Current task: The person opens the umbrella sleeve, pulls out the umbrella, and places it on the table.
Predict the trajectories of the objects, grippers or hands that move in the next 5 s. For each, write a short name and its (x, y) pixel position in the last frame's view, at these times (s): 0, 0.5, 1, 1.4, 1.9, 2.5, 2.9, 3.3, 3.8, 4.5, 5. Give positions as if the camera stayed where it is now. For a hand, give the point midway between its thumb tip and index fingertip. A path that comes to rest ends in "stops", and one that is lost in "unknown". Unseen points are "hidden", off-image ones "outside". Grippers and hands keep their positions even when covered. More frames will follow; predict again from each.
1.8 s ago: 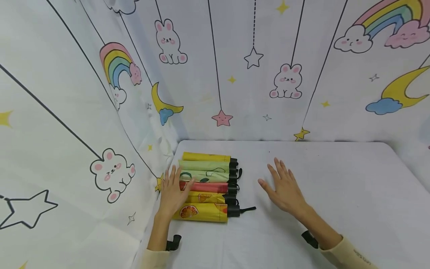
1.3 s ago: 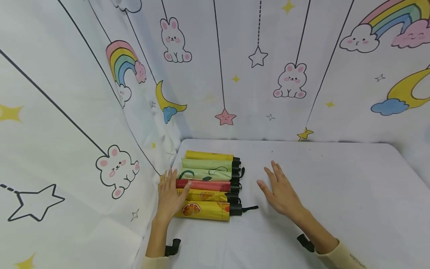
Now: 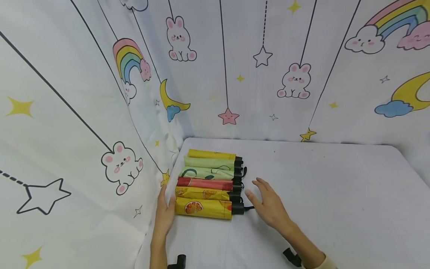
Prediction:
left hand: (169, 192) (170, 199) (171, 203) stops
right hand: (250, 187) (244, 201) (241, 210) (241, 210) (242, 212) (237, 212) (238, 210) (240, 210) (243, 209) (250, 209) (256, 211)

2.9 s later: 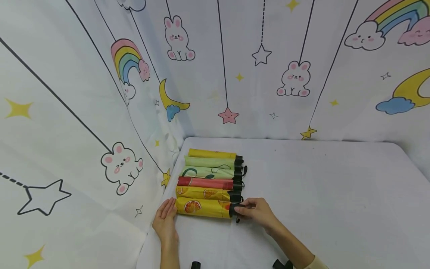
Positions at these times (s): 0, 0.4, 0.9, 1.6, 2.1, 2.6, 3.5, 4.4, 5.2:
black and yellow folded umbrella: (234, 210) (235, 210) (236, 209) (239, 209) (243, 210) (247, 211) (254, 212) (262, 213) (271, 215)
right hand: (238, 209) (240, 209) (243, 208) (250, 208) (256, 210) (262, 212) (276, 215) (291, 217) (310, 222)

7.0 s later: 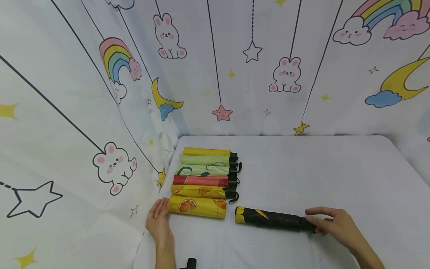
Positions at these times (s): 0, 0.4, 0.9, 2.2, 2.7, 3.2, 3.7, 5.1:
left hand: (163, 201) (160, 199) (159, 191) (165, 185) (167, 184) stops
right hand: (309, 216) (305, 206) (291, 196) (250, 189) (243, 190) (237, 193) (234, 194) (230, 185)

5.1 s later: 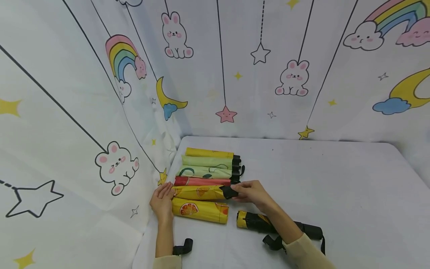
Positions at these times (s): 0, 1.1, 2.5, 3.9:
black and yellow folded umbrella: (228, 192) (227, 191) (233, 192) (239, 194)
right hand: (233, 188) (233, 189) (246, 188) (257, 192)

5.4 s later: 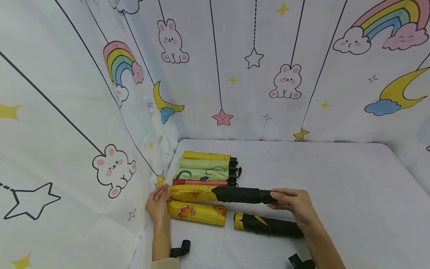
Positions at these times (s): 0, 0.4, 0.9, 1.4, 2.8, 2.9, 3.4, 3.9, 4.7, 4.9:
black and yellow folded umbrella: (243, 195) (249, 193) (256, 192) (267, 197) (280, 214) (279, 213) (279, 215) (270, 214) stops
right hand: (273, 194) (280, 194) (287, 194) (295, 197) (312, 209) (311, 208) (304, 212) (303, 200) (281, 186) (274, 186)

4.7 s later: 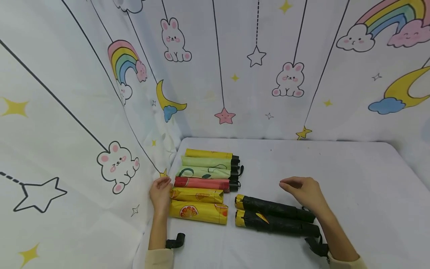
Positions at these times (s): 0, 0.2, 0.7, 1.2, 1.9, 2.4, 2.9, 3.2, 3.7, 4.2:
right hand: (282, 184) (275, 184) (259, 182) (247, 179) (239, 188) (236, 189) (237, 185) (236, 184) (236, 183) (233, 179)

